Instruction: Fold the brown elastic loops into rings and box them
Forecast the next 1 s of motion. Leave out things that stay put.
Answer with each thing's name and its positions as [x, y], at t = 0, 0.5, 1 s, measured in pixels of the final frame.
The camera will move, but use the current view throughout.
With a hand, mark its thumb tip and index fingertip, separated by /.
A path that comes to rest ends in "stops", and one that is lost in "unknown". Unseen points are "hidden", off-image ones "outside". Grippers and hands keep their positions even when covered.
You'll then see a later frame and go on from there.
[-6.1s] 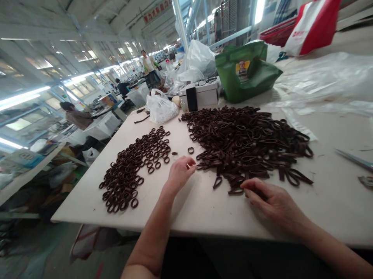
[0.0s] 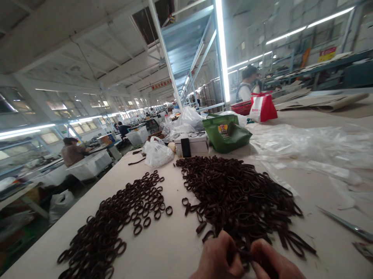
brown elastic loop: [245, 257] [158, 201] hidden
left hand: [238, 264]/[232, 257] [159, 200]/[156, 197] [207, 219]/[205, 216]

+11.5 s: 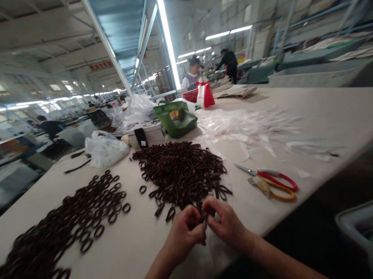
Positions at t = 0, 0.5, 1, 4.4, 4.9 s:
brown elastic loop: [205, 219] [128, 202] hidden hidden hidden
left hand: [208, 225]/[199, 223] [130, 205]/[126, 200] [143, 190]/[146, 187] unknown
right hand: [211, 216]/[206, 215] [205, 209]/[202, 209] [205, 209]/[201, 209] [210, 220]/[202, 214] [212, 217]/[208, 215]

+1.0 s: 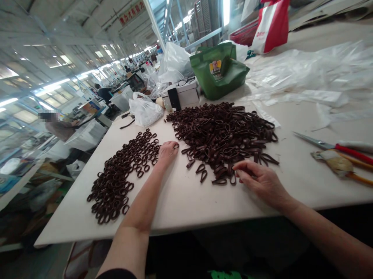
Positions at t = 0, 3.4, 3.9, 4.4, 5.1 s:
right hand: [238, 172]/[233, 171] [240, 183]/[232, 176] [243, 180]/[240, 177] [236, 171]/[235, 163] [237, 172]/[231, 171]

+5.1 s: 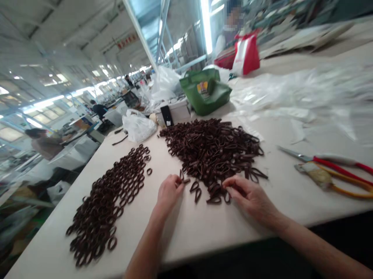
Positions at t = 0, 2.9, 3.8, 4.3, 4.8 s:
right hand: [228, 188]/[223, 187] [228, 196]/[222, 188] unknown

